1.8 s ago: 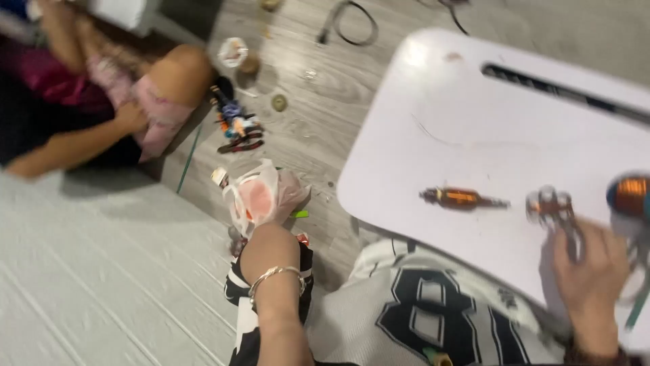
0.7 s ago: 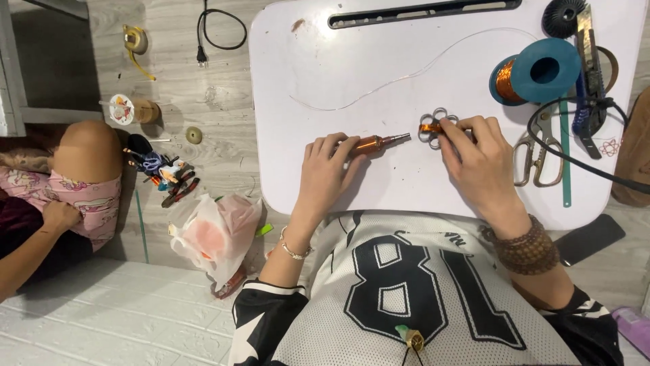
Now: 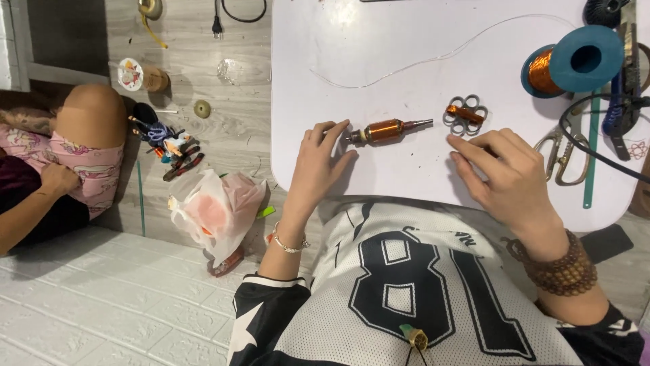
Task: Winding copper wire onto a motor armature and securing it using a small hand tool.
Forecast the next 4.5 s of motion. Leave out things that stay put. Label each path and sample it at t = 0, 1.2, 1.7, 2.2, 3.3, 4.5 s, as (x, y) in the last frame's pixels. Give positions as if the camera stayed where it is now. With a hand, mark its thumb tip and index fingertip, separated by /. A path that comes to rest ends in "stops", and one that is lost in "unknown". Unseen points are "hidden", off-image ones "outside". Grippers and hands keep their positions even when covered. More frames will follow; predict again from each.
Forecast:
copper-wound motor armature: (385, 131) (301, 88) (286, 80) (305, 77) (373, 51) (383, 38)
thin loose strand of wire: (432, 59) (428, 69) (437, 68) (447, 76) hidden (440, 58)
left hand: (353, 152)/(347, 122) (309, 100)/(300, 74) (248, 65)/(279, 49) (317, 71)/(314, 55) (369, 61)/(370, 43) (384, 46)/(380, 32)
right hand: (456, 150)/(451, 137) (361, 95)/(359, 92) (366, 97)/(371, 87) (378, 109)/(377, 100) (422, 107)/(417, 101) (459, 56)/(457, 56)

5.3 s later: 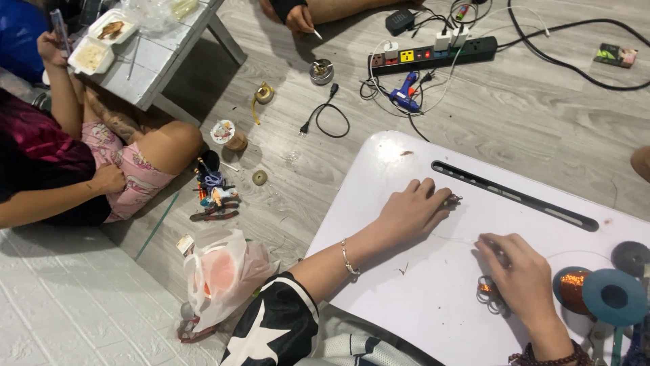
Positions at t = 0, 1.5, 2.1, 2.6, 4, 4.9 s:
copper-wound motor armature: (448, 203) (449, 202) (451, 200) (451, 199) (419, 176) (433, 199)
thin loose strand of wire: (467, 241) hidden hidden (524, 256) (486, 222) (469, 211)
left hand: (448, 211)/(444, 197) (447, 210)/(445, 199) (447, 208)/(444, 198) (450, 208)/(447, 195) (425, 169)/(430, 178) (462, 209)/(453, 198)
right hand: (479, 248)/(482, 240) (512, 149)/(508, 92) (454, 80)/(461, 31) outside (498, 226)/(496, 224) (474, 215)/(470, 219)

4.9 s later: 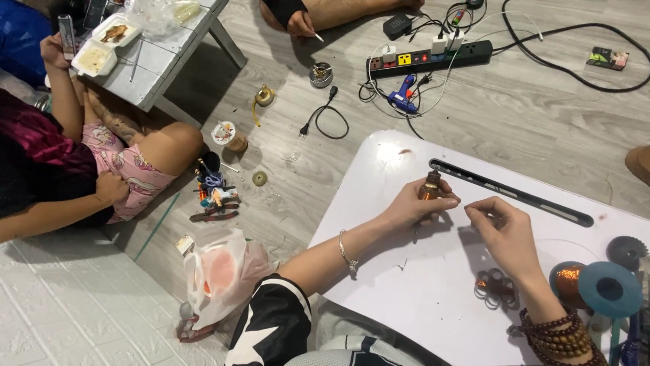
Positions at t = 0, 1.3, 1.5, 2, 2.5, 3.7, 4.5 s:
copper-wound motor armature: (429, 195) (385, 158) (379, 152) (370, 150) (381, 157) (389, 220) (389, 220)
thin loose strand of wire: (464, 206) (469, 198) (472, 196) (483, 195) (476, 202) (452, 217) (447, 223)
left hand: (457, 203)/(448, 193) (411, 155)/(403, 147) (406, 147)/(396, 140) (395, 143)/(386, 138) (407, 153)/(400, 145) (247, 179)/(230, 158) (393, 194)/(384, 185)
right hand: (468, 210)/(465, 214) (481, 207)/(475, 211) (483, 204)/(478, 209) (496, 202)/(492, 211) (482, 208)/(482, 195) (464, 228)/(467, 236) (456, 233)/(455, 240)

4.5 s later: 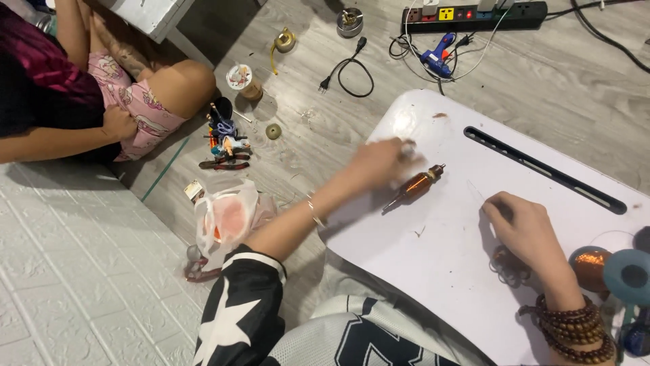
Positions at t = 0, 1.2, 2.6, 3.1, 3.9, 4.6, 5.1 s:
copper-wound motor armature: (415, 187) (581, 115) (637, 139) (645, 148) (619, 140) outside outside
thin loose strand of wire: (477, 195) (607, 182) hidden (629, 177) outside hidden hidden
left hand: (425, 158)/(413, 149) (588, 77)/(643, 64) (625, 133)/outside (639, 137)/outside (607, 123)/(644, 84) (638, 158)/outside outside
right hand: (486, 205)/(482, 213) (644, 185)/(626, 188) (639, 181)/(623, 182) (645, 183)/(636, 186) outside outside outside

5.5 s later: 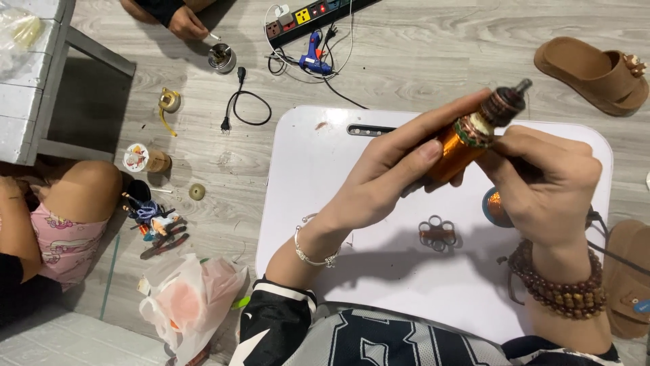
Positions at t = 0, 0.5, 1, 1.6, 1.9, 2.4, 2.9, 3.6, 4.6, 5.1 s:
copper-wound motor armature: (462, 147) (443, 134) (428, 122) (429, 132) (427, 132) (427, 134) (427, 140) (427, 146) (436, 143) (438, 120)
thin loose strand of wire: hidden (464, 152) (466, 158) (472, 146) (482, 150) (475, 150) (476, 152) hidden (474, 171) (486, 160)
left hand: (439, 147)/(478, 96) (419, 134)/(456, 79) (410, 137)/(434, 66) (458, 164)/(439, 73) (460, 165)/(440, 74) (465, 170)/(439, 76) (459, 164)/(440, 80) (446, 153)/(444, 91) (461, 178)/(456, 89) (466, 173)/(476, 151)
right hand: (479, 145)/(478, 151) (485, 137)/(484, 141) (490, 145)/(487, 148) (493, 136)/(486, 137) (513, 135)/(506, 132) (502, 137)/(499, 133) (495, 135)/(491, 135) (467, 155)/(481, 124) (483, 168)/(481, 164) (492, 165)/(489, 176)

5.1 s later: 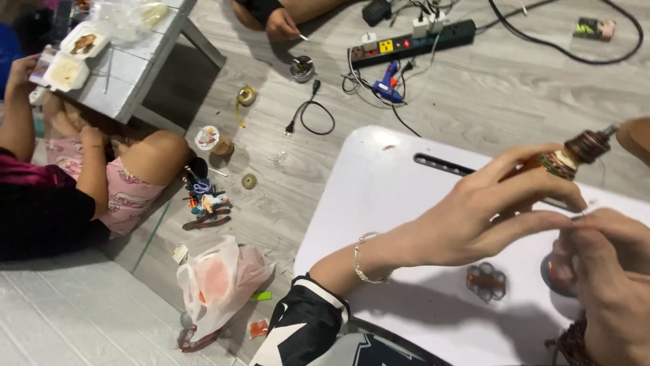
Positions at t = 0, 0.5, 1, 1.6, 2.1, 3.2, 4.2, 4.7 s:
copper-wound motor armature: (538, 166) (532, 167) (489, 133) (538, 181) (555, 187) (567, 181) (569, 187) (570, 190)
thin loose strand of wire: (577, 216) (547, 211) (522, 207) (540, 207) hidden hidden hidden hidden
left hand: (558, 221)/(574, 203) (556, 220)/(571, 212) (506, 173)/(519, 173) (529, 203)/(561, 143) (544, 205)/(579, 156) (531, 192)/(572, 142) (539, 192)/(574, 149) (533, 199)/(577, 150)
right hand: (576, 223)/(571, 233) (557, 222)/(541, 230) (543, 214)/(535, 219) (553, 222)/(538, 219) (555, 217)/(552, 212) (547, 218)/(545, 223) (548, 222)/(545, 229) (552, 223)/(554, 230)

